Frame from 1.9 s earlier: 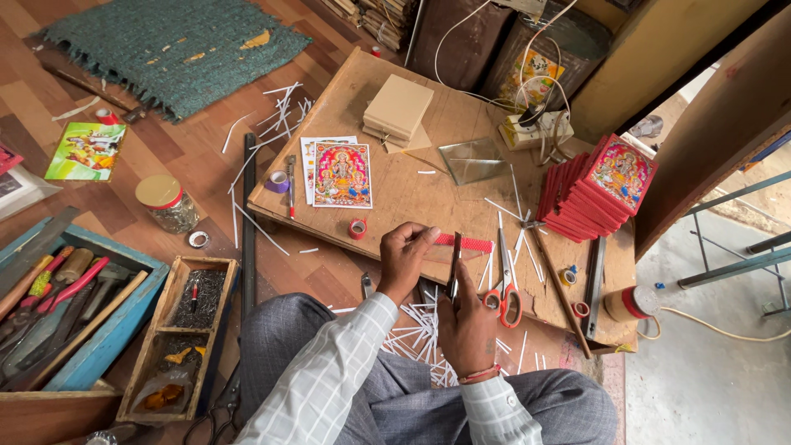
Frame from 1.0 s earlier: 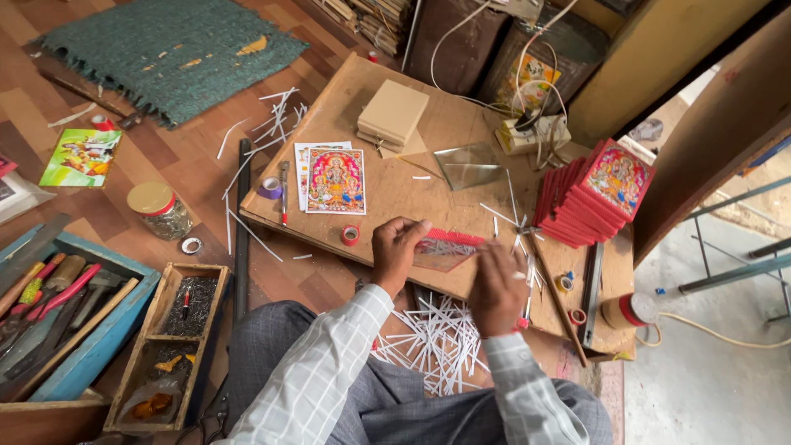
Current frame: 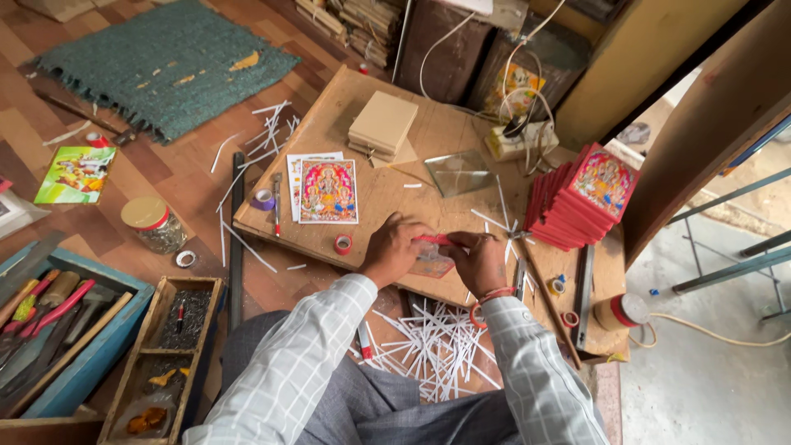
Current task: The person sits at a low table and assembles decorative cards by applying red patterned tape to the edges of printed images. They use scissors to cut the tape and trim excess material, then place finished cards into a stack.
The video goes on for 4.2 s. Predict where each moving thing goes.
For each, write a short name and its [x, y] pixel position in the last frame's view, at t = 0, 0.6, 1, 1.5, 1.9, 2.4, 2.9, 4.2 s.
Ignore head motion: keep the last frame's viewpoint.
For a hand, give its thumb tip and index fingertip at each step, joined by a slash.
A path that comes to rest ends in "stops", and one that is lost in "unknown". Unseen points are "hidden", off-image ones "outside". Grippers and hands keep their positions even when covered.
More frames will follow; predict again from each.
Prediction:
left hand: [424, 245]/[429, 235] [421, 247]/[416, 240] [430, 249]/[424, 232] [431, 240]/[432, 233] [439, 247]/[439, 227] [436, 248]/[443, 226] [424, 245]/[436, 220] [426, 247]/[441, 237]
right hand: [444, 248]/[450, 239] [446, 245]/[462, 235] [471, 241]/[457, 240] [430, 270]/[441, 279] [405, 288]/[424, 283] [404, 300]/[421, 285] [422, 277]/[424, 264] [448, 248]/[452, 239]

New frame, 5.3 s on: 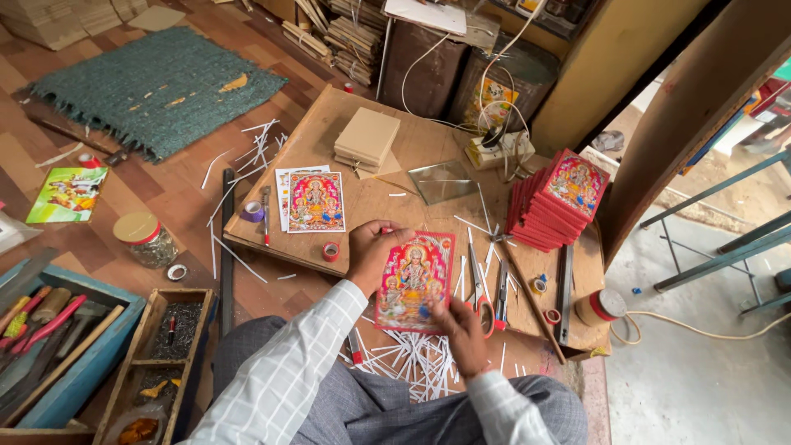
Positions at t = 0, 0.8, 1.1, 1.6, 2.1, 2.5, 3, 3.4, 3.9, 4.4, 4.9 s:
red-edged deity card: [414, 282] [440, 272] [561, 194] [576, 177] stops
red deity print with white border: [315, 201] [315, 201] [315, 201] [315, 201] [315, 201] [315, 201] [315, 201] [315, 201] [315, 201] [315, 192] [365, 204]
tan backing board: [367, 133] [367, 133] [367, 133] [367, 133] [367, 133] [367, 133] [373, 129] [400, 178] [401, 256] stops
left hand: [408, 231]/[404, 230] [384, 272]/[385, 283] [399, 298]/[397, 304] [404, 295]/[399, 302] [361, 249]/[357, 247] [358, 199]/[336, 182] [392, 150]/[352, 119] [409, 218]/[375, 179] [377, 249]/[358, 233] [346, 215]/[321, 202] [371, 224]/[372, 226]
right hand: [439, 305]/[433, 296] [472, 299]/[457, 300] [584, 218]/[568, 217] [584, 196]/[593, 206] [446, 300]/[452, 288] [445, 298]/[451, 285] [436, 284]/[444, 273] [438, 280]/[446, 270] [428, 307]/[429, 275] [422, 296]/[415, 279] [422, 272]/[415, 266]

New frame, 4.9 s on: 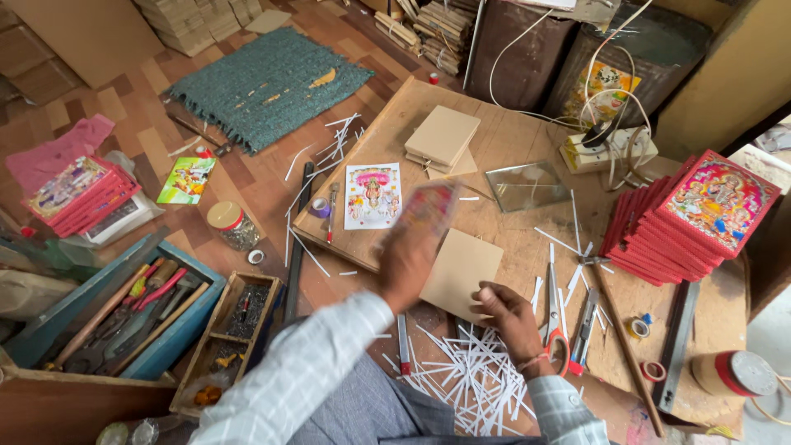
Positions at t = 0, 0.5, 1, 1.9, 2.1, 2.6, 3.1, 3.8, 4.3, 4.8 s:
orange-handled scissors: [552, 318] [552, 318] [558, 317] [566, 331] [527, 354] [452, 359] [453, 357] [453, 359] [453, 357] [466, 360]
red deity print with white border: [428, 213] [475, 293] [457, 303] [466, 289] [447, 262] [437, 257] [437, 261] [438, 262] [438, 262] [450, 273]
tan backing board: [463, 273] [461, 264] [459, 254] stops
left hand: [429, 238]/[430, 239] [449, 293]/[444, 295] [444, 301]/[446, 309] [464, 312]/[466, 315] [448, 284]/[453, 280] [436, 279]/[450, 279] [437, 284]/[448, 280] [438, 286]/[448, 282] [438, 283]/[449, 280] [449, 295]/[464, 302]
right hand: [484, 296]/[479, 286] [490, 318]/[485, 307] [543, 342]/[568, 341] [543, 336]/[547, 332] [526, 356]/[514, 351] [449, 370]/[445, 354] [448, 368]/[447, 352] [445, 371]/[448, 353] [441, 370]/[447, 352] [457, 366]/[458, 352]

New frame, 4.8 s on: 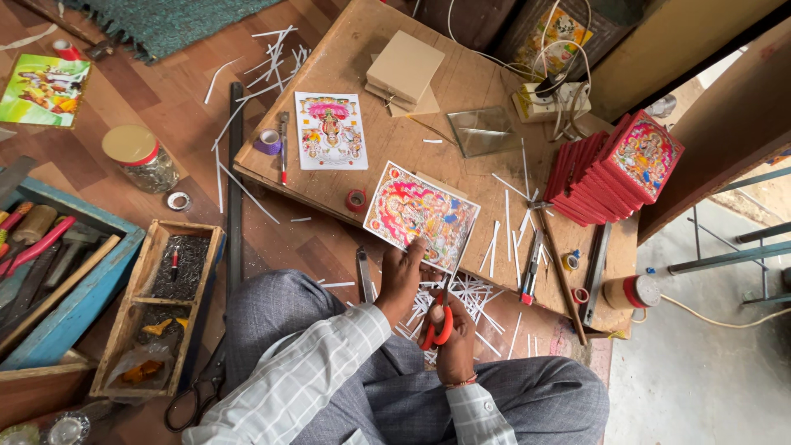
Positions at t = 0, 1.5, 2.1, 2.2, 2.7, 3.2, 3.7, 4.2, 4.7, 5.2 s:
orange-handled scissors: [444, 300] [454, 299] [506, 291] [510, 293] [477, 307] [426, 335] [427, 334] [428, 335] [427, 336] [440, 327]
red deity print with white border: [421, 216] [434, 232] [444, 257] [440, 265] [440, 247] [420, 222] [420, 226] [422, 227] [422, 228] [436, 243]
left hand: [421, 238]/[433, 245] [430, 254]/[443, 267] [430, 279]/[434, 270] [427, 285]/[429, 277] [437, 276]/[441, 274] [417, 255]/[420, 251] [420, 260]/[428, 265] [421, 259]/[428, 262] [424, 260]/[432, 266] [433, 274]/[435, 294]
right hand: [435, 307]/[429, 293] [448, 301]/[440, 305] [488, 293]/[489, 283] [488, 297]/[494, 286] [459, 306]/[467, 299] [415, 356]/[407, 339] [415, 349]/[411, 333] [409, 351]/[411, 334] [410, 348]/[414, 330] [429, 334]/[425, 320]

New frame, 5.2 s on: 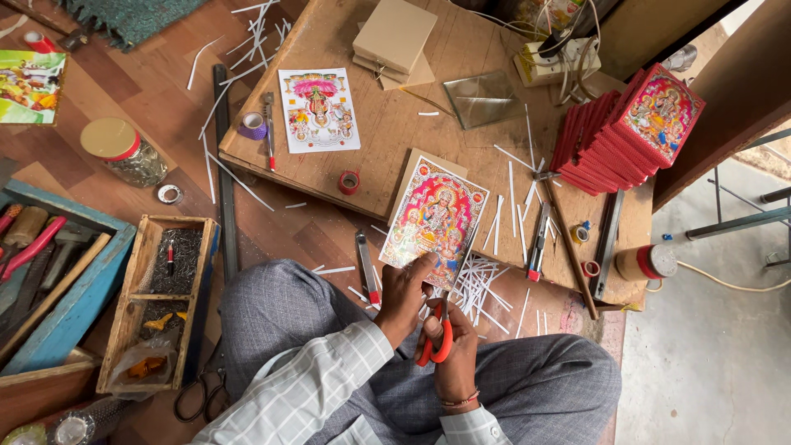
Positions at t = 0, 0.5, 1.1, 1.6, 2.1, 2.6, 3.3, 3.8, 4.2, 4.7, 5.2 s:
orange-handled scissors: [441, 309] [441, 311] [453, 306] [458, 303] [462, 300] [522, 266] [424, 297] [425, 297] [424, 297] [423, 301] [435, 293]
red deity print with white border: [434, 222] [435, 224] [444, 233] [451, 237] [453, 238] [443, 237] [384, 187] [390, 194] [392, 196] [394, 196] [408, 212]
left hand: [432, 255]/[435, 276] [434, 256]/[440, 270] [439, 268]/[445, 273] [442, 271]/[446, 274] [442, 275]/[444, 276] [413, 247]/[425, 238] [400, 209]/[401, 200] [406, 217]/[406, 206] [406, 218]/[406, 208] [409, 219]/[408, 208] [419, 234]/[422, 224]
right hand: [429, 317]/[426, 303] [428, 318]/[425, 302] [441, 304]/[435, 301] [451, 298]/[443, 296] [452, 293]/[449, 297] [500, 271]/[511, 258] [419, 321]/[408, 301] [410, 316]/[410, 299] [408, 315]/[408, 299] [401, 317]/[407, 302] [418, 298]/[421, 288]

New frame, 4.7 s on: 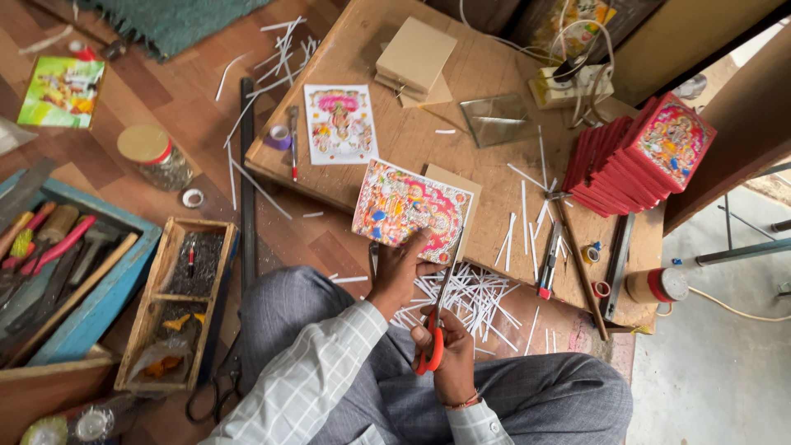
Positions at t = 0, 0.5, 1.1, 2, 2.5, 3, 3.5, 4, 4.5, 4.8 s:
orange-handled scissors: [436, 314] [448, 307] [450, 305] [522, 281] [496, 270] [458, 298] [458, 300] [455, 300] [467, 294] [465, 297]
red deity print with white border: [412, 210] [424, 226] [429, 227] [456, 248] [454, 192] [452, 184] [456, 187] [457, 188] [468, 198] [467, 199]
left hand: [425, 233]/[424, 223] [434, 248]/[437, 239] [440, 250]/[443, 242] [445, 264]/[454, 256] [447, 228]/[452, 224] [449, 219]/[455, 217] [452, 223]/[454, 211] [453, 223]/[455, 213] [461, 234]/[466, 224] [461, 236]/[465, 223]
right hand: [414, 329]/[419, 314] [431, 311]/[433, 302] [430, 310]/[434, 300] [494, 287]/[504, 275] [472, 275]/[474, 268] [440, 311]/[438, 301] [436, 309]/[438, 300] [430, 311]/[438, 300] [445, 300]/[451, 290] [440, 300]/[448, 291]

